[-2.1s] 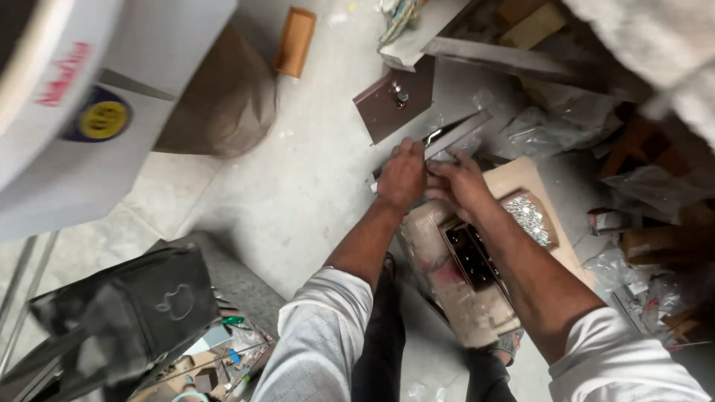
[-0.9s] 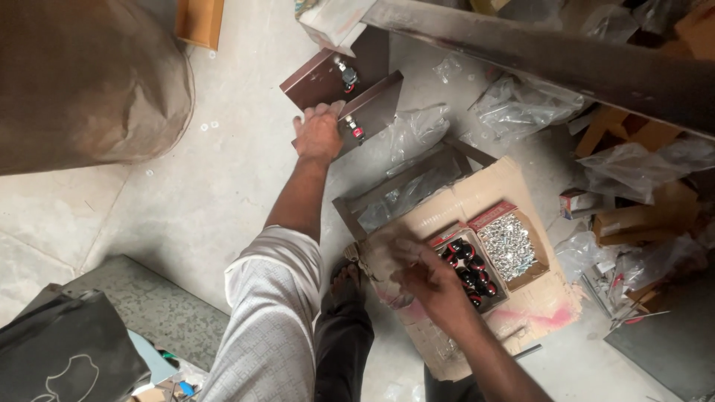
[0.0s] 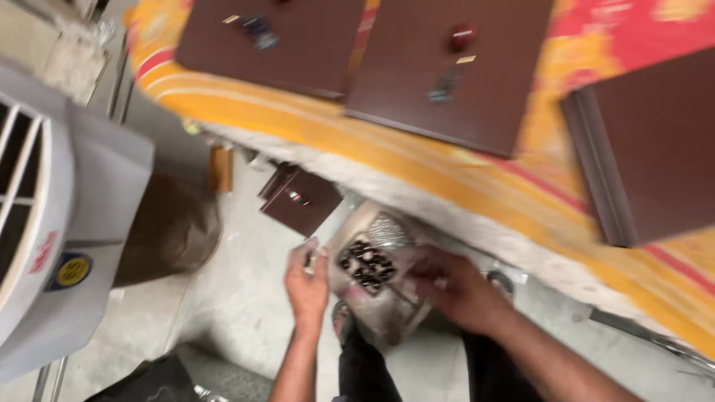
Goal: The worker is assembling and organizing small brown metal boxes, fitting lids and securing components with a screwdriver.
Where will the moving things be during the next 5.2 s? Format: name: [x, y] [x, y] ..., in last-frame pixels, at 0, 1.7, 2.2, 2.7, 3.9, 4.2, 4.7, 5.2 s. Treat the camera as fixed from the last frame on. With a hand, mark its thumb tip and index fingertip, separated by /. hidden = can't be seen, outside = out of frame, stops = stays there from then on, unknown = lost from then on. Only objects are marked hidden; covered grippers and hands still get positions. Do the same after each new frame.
brown metal door with lock and red knob: [449, 61] hidden outside [701, 159] outside [696, 176] [658, 199] [650, 198]
plain brown metal panel: [648, 151] [628, 110] [558, 22] outside outside [700, 172] [677, 194] [669, 193]
left hand: [325, 251]/[318, 241] [530, 149]/[488, 148] [424, 100]/[403, 90] [456, 95]/[425, 81] outside [561, 161]/[518, 135] [677, 60]/[627, 16] outside

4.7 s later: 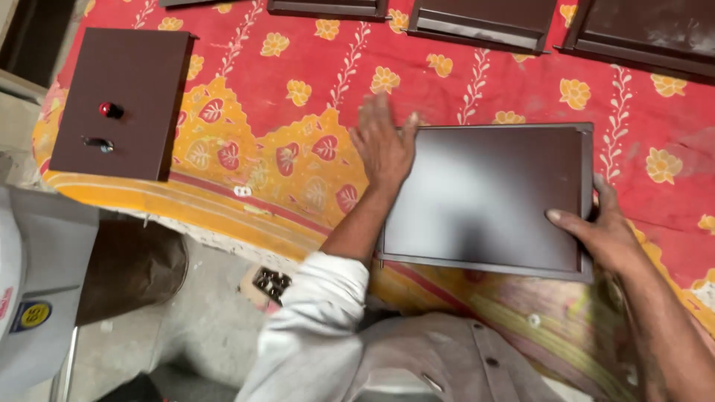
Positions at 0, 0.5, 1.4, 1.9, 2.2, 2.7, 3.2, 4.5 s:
brown metal door with lock and red knob: [487, 201] [492, 198] [410, 42] [407, 19] [308, 26] [158, 38] hidden [130, 85]
plain brown metal panel: [484, 199] [486, 191] [400, 45] [360, 23] [269, 29] [161, 36] hidden [127, 82]
brown metal door with lock and red knob: [123, 104] [123, 104] [123, 104] [147, 125] [159, 122] outside [144, 128] [573, 150]
left hand: [416, 115]/[378, 91] [260, 35]/[253, 18] [348, 92]/[363, 92] [165, 117]/[141, 116] [158, 117]/[144, 117] outside [92, 151]/[86, 160] [238, 9]/[248, 13]
right hand: [553, 223]/[590, 184] [566, 228]/[573, 222] [464, 142]/[505, 85] [466, 90]/[513, 48] unknown

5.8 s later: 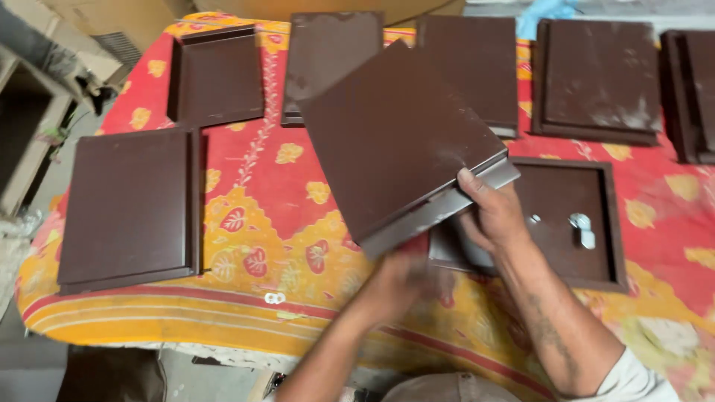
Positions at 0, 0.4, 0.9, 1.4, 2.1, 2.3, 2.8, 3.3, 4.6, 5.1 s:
brown metal door with lock and red knob: [547, 223] [547, 223] [547, 223] [454, 230] [527, 230] [501, 202] [507, 221] [502, 216] [578, 183] [564, 193]
plain brown metal panel with lip: [404, 145] [496, 233] [511, 211] [316, 217] [302, 285] [286, 303] stops
left hand: [435, 271]/[444, 263] [351, 160]/[331, 141] [414, 154]/[393, 140] [246, 213]/[243, 200] [279, 249]/[245, 245] [551, 336]/[523, 252] [600, 339]/[574, 305] [585, 330]/[559, 306] [552, 142]/[566, 101] unknown
right hand: [464, 174]/[461, 147] [608, 214]/[561, 175] [557, 172]/[559, 172] [575, 230]/[564, 227] [661, 239]/[641, 211] [591, 215]/[578, 186] [571, 242]/[578, 219] [576, 222]/[555, 228] outside outside

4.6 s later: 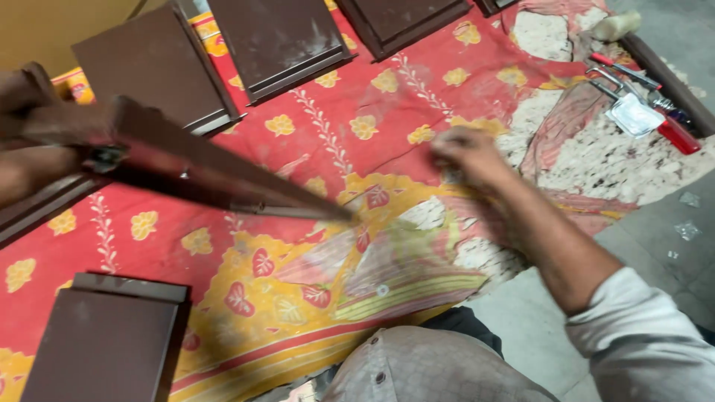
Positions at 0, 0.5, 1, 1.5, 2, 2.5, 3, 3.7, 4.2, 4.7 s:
brown metal door with lock and red knob: [190, 168] [185, 180] [180, 192] [168, 214] [128, 234] [112, 246] [102, 243] [241, 283] stops
red-handled screwdriver: [659, 121] [651, 149] [557, 166] [282, 216] [212, 255] [193, 253] [357, 215] [291, 277] [371, 238] [328, 230]
right hand: [439, 147]/[439, 149] [648, 163]/[663, 159] unknown

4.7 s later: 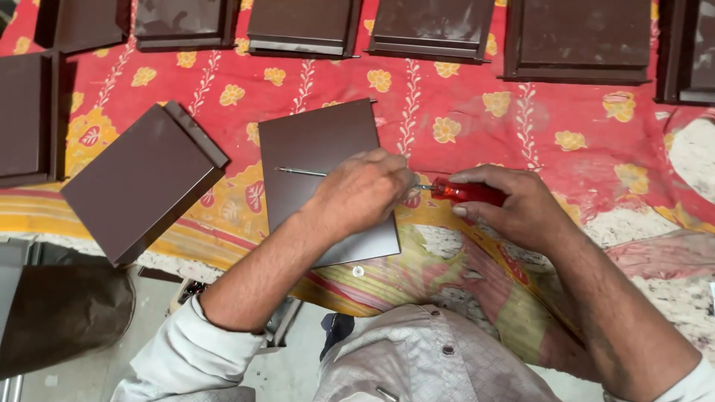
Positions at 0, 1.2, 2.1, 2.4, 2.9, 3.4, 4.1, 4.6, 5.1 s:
brown metal door with lock and red knob: [330, 181] [333, 190] [258, 122] [242, 124] [260, 123] [263, 126] [231, 133] [227, 135] [221, 150]
red-handled screwdriver: [430, 188] [491, 227] [405, 211] [375, 199] [361, 185] [367, 172] [347, 173] [354, 174] [365, 172]
left hand: [396, 192]/[398, 187] [350, 235]/[334, 198] [276, 116]/[291, 121] [252, 114]/[268, 117] [243, 155]/[252, 152] [227, 165]/[234, 160] [198, 112]/[203, 107] [161, 91]/[173, 85] [234, 100]/[220, 103]
right hand: [461, 211]/[457, 180] [511, 243]/[498, 232] [427, 251]/[429, 219] [395, 229]/[396, 202] [381, 207]/[377, 187] [392, 192]/[385, 174] [378, 193]/[370, 172] [387, 195]/[380, 172] [405, 173]/[381, 168]

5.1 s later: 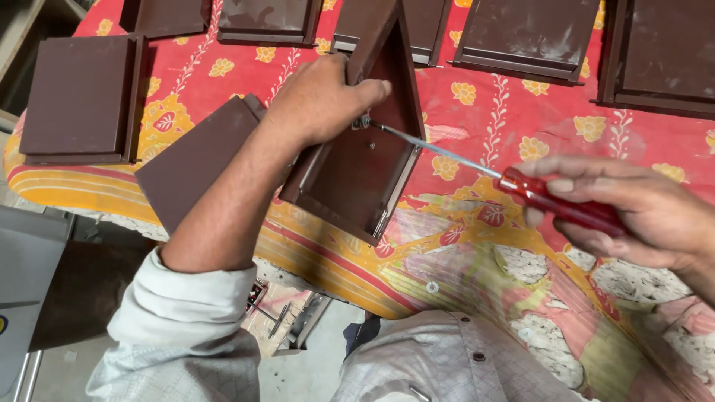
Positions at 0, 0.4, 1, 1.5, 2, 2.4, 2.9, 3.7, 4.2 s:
brown metal door with lock and red knob: [363, 140] [373, 142] [373, 143] [371, 135] [375, 133] [376, 130] [384, 131] [382, 128] [373, 139]
red-handled screwdriver: [503, 179] [524, 174] [527, 167] [510, 164] [484, 158] [474, 151] [535, 168] [473, 184] hidden
left hand: [379, 92]/[352, 93] [383, 95]/[358, 100] [394, 99]/[363, 87] [381, 113]/[368, 97] [383, 119]/[377, 101] [386, 115]/[379, 100] [397, 113]/[388, 101] [391, 103]/[387, 81] [391, 100]/[388, 73]
right hand: [560, 185]/[519, 177] [540, 209]/[525, 192] [533, 184]/[557, 155] [506, 182]/[533, 154] [478, 169]/[500, 166] [469, 158]/[490, 158] [465, 152]/[482, 147] [475, 177]/[481, 172] [384, 117]/[387, 104]

